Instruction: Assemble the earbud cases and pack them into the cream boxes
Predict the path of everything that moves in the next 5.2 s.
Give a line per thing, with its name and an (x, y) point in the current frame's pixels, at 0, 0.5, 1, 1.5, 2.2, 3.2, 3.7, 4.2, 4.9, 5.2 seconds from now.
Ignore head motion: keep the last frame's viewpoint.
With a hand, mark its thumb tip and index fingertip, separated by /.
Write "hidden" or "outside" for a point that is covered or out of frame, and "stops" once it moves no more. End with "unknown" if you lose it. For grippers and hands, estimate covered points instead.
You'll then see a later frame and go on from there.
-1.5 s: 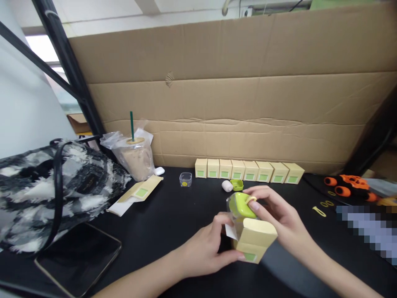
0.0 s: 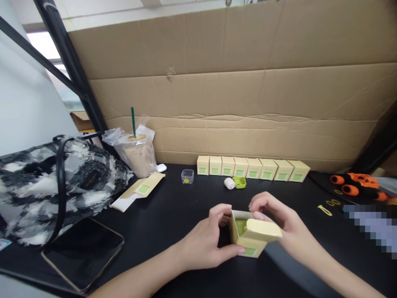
cream box with green label: (250, 238) (251, 235) (248, 234) (248, 234) (244, 233) (204, 181) (191, 165) stops
green case shell: (240, 182) (240, 182) (240, 182) (240, 182) (240, 182) (240, 182) (240, 182) (240, 182) (247, 215) (242, 217)
yellow loop strap: (325, 210) (325, 210) (325, 210) (325, 210) (325, 210) (325, 210) (325, 210) (305, 203) (271, 191) (263, 211)
left hand: (242, 254)/(232, 210) (240, 254)/(239, 211) (240, 254)/(239, 215) (241, 253)/(235, 206) (236, 245)/(240, 214) unknown
right hand: (252, 212)/(252, 216) (263, 243)/(251, 218) (248, 211)/(244, 213) (246, 210)/(241, 214) (248, 205)/(239, 205) (240, 206)/(234, 210) (245, 193)/(239, 186) unknown

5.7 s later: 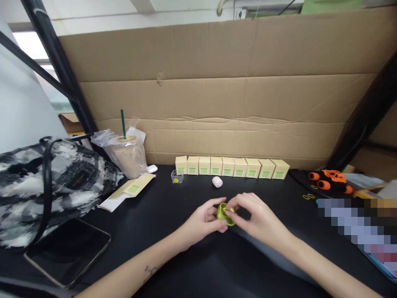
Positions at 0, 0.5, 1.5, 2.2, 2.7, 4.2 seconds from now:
left hand: (232, 227)/(226, 200) (227, 221)/(225, 202) (226, 220)/(224, 205) (226, 221)/(219, 225) (224, 220)/(214, 221) (217, 201)/(225, 203)
right hand: (229, 211)/(228, 214) (228, 214)/(228, 219) (226, 211)/(225, 214) (224, 218)/(230, 224) (221, 226)/(224, 200) (226, 216)/(219, 192)

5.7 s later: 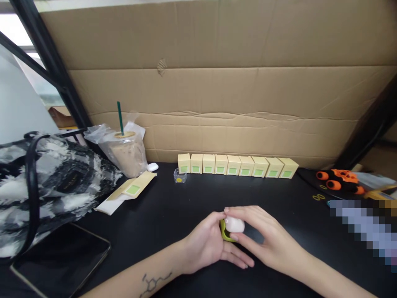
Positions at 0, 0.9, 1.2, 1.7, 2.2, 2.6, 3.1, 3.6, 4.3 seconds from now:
green case shell: (227, 232) (230, 241) (231, 242) (231, 243) (229, 235) (228, 236) (230, 234) (231, 238) (232, 220)
white earbud case: (234, 224) (236, 236) (236, 237) (235, 239) (229, 234) (227, 235) (230, 236) (231, 237) (229, 215)
left hand: (223, 211)/(245, 236) (226, 228)/(238, 237) (225, 230)/(234, 240) (225, 230)/(232, 239) (237, 220)/(242, 231) (241, 228)/(238, 240) (253, 253)/(248, 250) (247, 234)/(244, 246) (224, 209)/(213, 190)
right hand: (236, 232)/(227, 216) (231, 240)/(220, 225) (233, 241)/(218, 228) (231, 244)/(218, 228) (239, 244)/(231, 213) (244, 242)/(239, 241) (248, 251)/(247, 259) (249, 246)/(246, 246) (231, 230)/(233, 209)

